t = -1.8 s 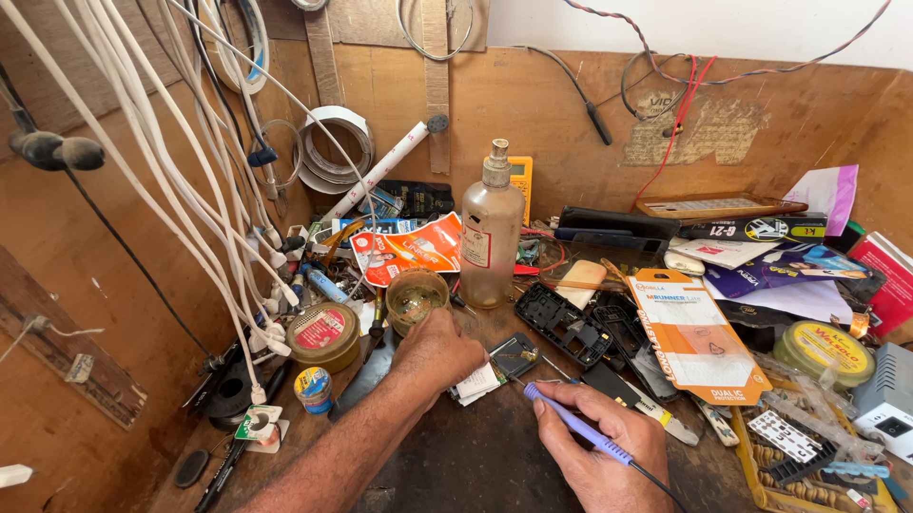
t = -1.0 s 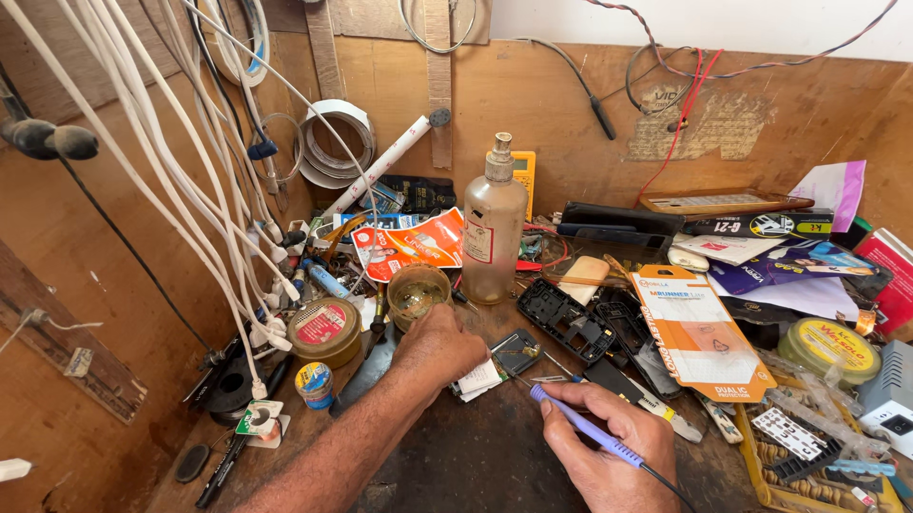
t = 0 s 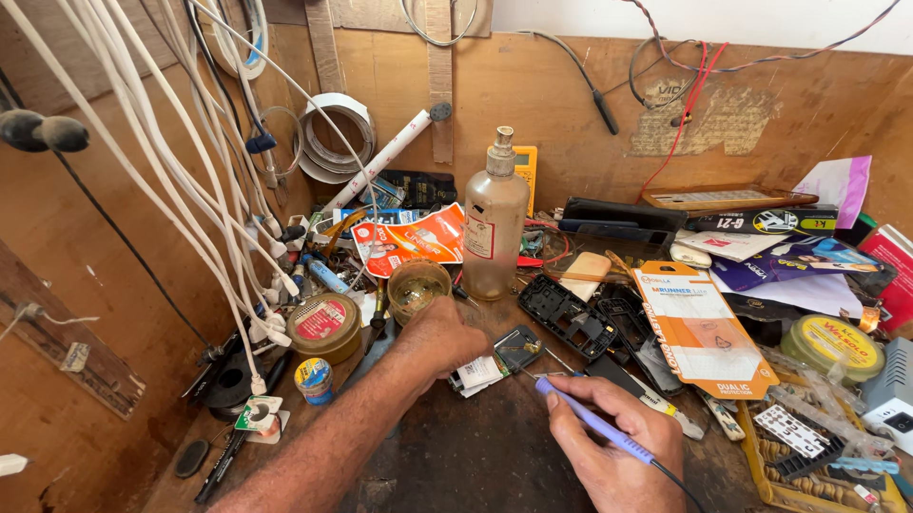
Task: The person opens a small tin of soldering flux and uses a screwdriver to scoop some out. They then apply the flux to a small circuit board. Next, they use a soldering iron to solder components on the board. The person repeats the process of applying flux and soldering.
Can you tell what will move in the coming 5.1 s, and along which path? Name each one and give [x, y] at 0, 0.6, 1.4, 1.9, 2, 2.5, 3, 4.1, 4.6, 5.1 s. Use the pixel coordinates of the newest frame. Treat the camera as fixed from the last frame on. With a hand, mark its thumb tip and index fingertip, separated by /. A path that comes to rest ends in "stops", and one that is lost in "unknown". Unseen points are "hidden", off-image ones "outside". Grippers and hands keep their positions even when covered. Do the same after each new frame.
left hand: [481, 348]/[467, 346] [483, 350]/[459, 335] [484, 351]/[459, 331] [484, 350]/[465, 339] [483, 350]/[468, 341] [482, 351]/[471, 342] [482, 351]/[466, 342] [485, 351]/[461, 332] [488, 353]/[458, 326] [487, 352]/[457, 326]

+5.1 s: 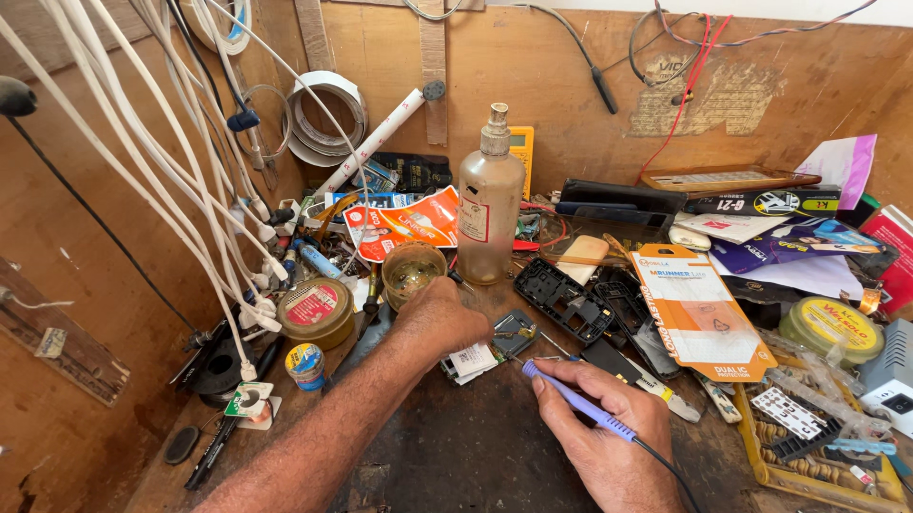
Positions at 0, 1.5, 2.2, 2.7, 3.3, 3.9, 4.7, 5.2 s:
purple soldering iron: [576, 400] [582, 400] [585, 403] [590, 407] [595, 411] [600, 414] [649, 389] [654, 388]
left hand: [482, 336]/[452, 310] [480, 335]/[462, 318] [480, 335]/[466, 323] [481, 334]/[465, 323] [482, 337]/[462, 320] [482, 336]/[461, 316] [480, 334]/[462, 322] [477, 332]/[472, 320]
right hand: [533, 385]/[537, 359] [539, 382]/[542, 359] [542, 385]/[543, 368] [544, 390]/[546, 371] [549, 393]/[550, 375] [555, 396]/[556, 380] [620, 360]/[598, 358] [625, 354]/[600, 350]

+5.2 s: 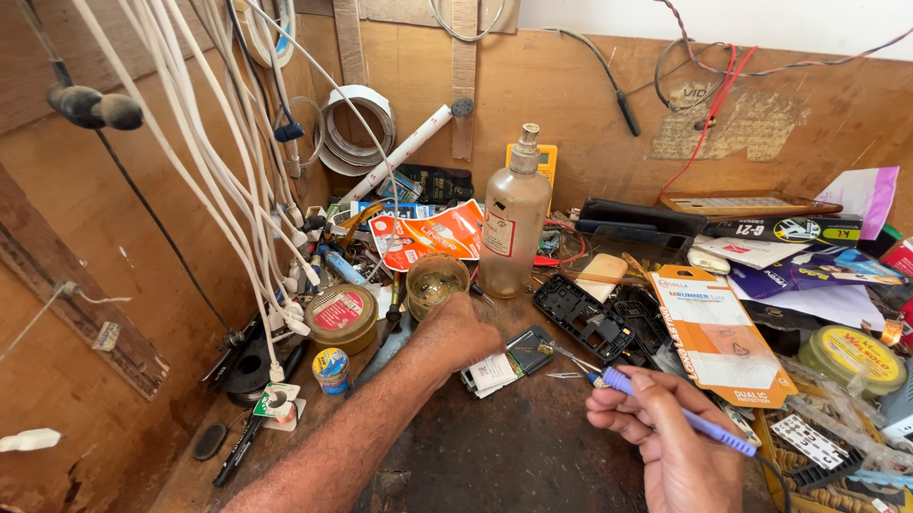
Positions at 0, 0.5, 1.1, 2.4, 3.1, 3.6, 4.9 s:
purple soldering iron: [673, 412] [625, 412] [610, 414] stops
left hand: [496, 346]/[491, 333] [496, 348]/[487, 330] [498, 351]/[479, 332] [502, 351]/[474, 325] [502, 350]/[476, 326] [501, 350]/[479, 329] [496, 348]/[483, 338]
right hand: [645, 376]/[619, 370] [586, 391]/[580, 374] [569, 395]/[567, 380] stops

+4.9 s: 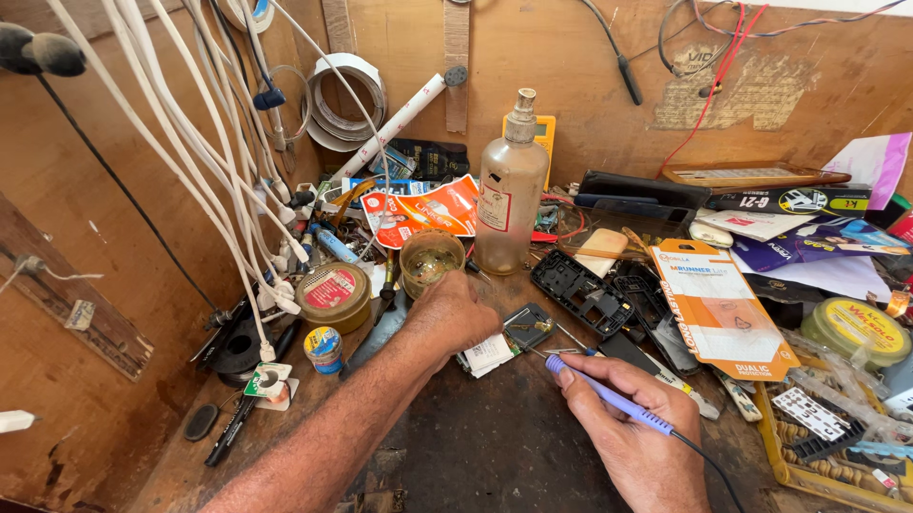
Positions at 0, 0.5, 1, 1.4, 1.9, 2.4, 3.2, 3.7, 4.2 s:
purple soldering iron: [606, 395] [606, 395] [608, 399] [618, 400] [627, 398] [646, 396] outside outside hidden
small phone circuit board with white label: [505, 342] [505, 341] [504, 341] [504, 342] [506, 336] [515, 336] [529, 336] stops
left hand: [491, 325]/[479, 315] [490, 324]/[478, 319] [492, 326]/[479, 316] [497, 328]/[478, 324] [495, 350]/[475, 324] [506, 367]/[491, 323] outside [907, 488]/[865, 379] [660, 415]/[649, 351]
right hand: [561, 374]/[561, 361] [563, 375]/[563, 361] [564, 380]/[564, 365] [575, 381]/[573, 362] [585, 375]/[585, 357] [605, 366]/[613, 349] outside outside outside

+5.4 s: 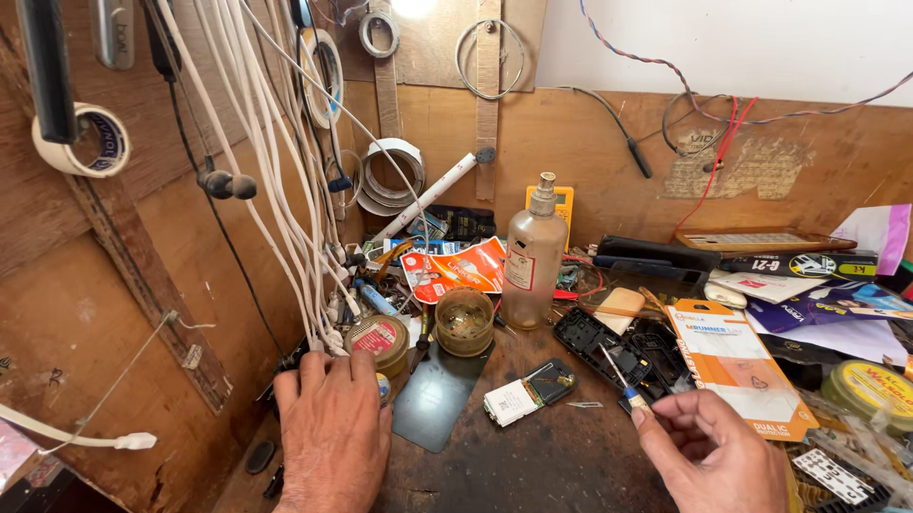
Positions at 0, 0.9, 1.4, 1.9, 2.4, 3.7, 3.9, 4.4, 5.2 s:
small flux jar with blue label: [379, 390] [458, 405] [458, 403] [451, 402] [448, 398] [440, 380] [433, 362] [414, 359] [437, 393]
small yellow and blue jar lid: [379, 382] hidden hidden [469, 388] [468, 385] [483, 377] [473, 382] [446, 396] [446, 396]
blue-handled screwdriver: [633, 399] [500, 383] [498, 381] [491, 386] [503, 387] [509, 380] [491, 374] [506, 374] [507, 438]
left hand: [389, 414]/[370, 364] [461, 426]/[464, 357] [467, 421]/[465, 376] [456, 415]/[462, 379] [449, 412]/[455, 373] [445, 394]/[436, 364] [436, 376]/[425, 343] [402, 357]/[411, 348] [417, 344]/[453, 397]
right hand: [637, 413]/[658, 416] [465, 381]/[498, 389] [465, 388]/[487, 383] [459, 398]/[480, 367] [473, 407]/[504, 411] [475, 394]/[487, 358] [457, 394]/[485, 385] [469, 379]/[501, 383] [491, 436]/[489, 413]

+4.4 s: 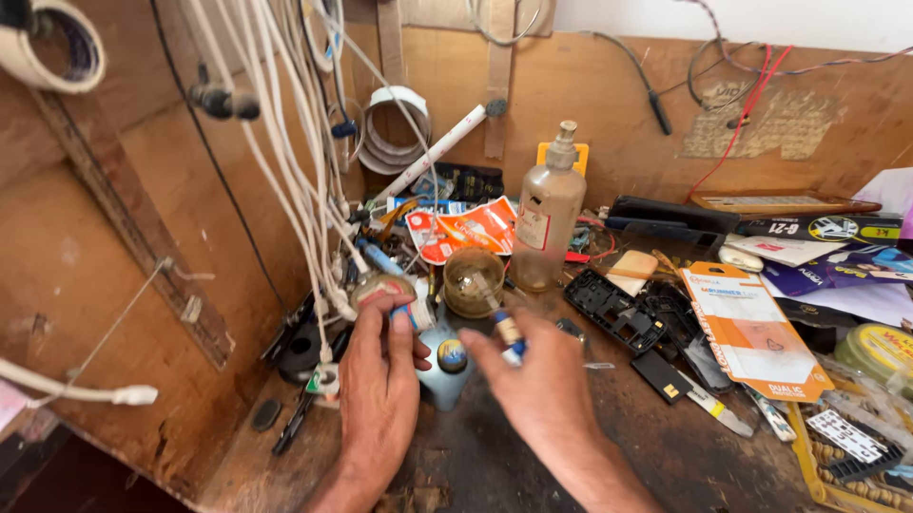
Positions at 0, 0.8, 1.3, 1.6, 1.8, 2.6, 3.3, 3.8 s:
small flux jar with blue label: [414, 315] [439, 349] [442, 351] [443, 352] [443, 352] [452, 355] [449, 349] [425, 311]
blue-handled screwdriver: [508, 331] [514, 389] [486, 377] [487, 377] [487, 379] [496, 383] [507, 368] [570, 363]
left hand: [401, 314]/[410, 306] [417, 302]/[453, 355] [420, 304]/[455, 354] [421, 304]/[456, 353] [422, 305]/[455, 353] [428, 307]/[454, 354] [426, 304]/[453, 353] [435, 323]/[426, 295]
right hand: [470, 337]/[501, 342] [493, 390]/[492, 368] [458, 378]/[460, 349] [462, 383]/[460, 355] [464, 388]/[453, 359] [474, 384]/[470, 358] [515, 373]/[512, 371] [588, 365]/[572, 369]

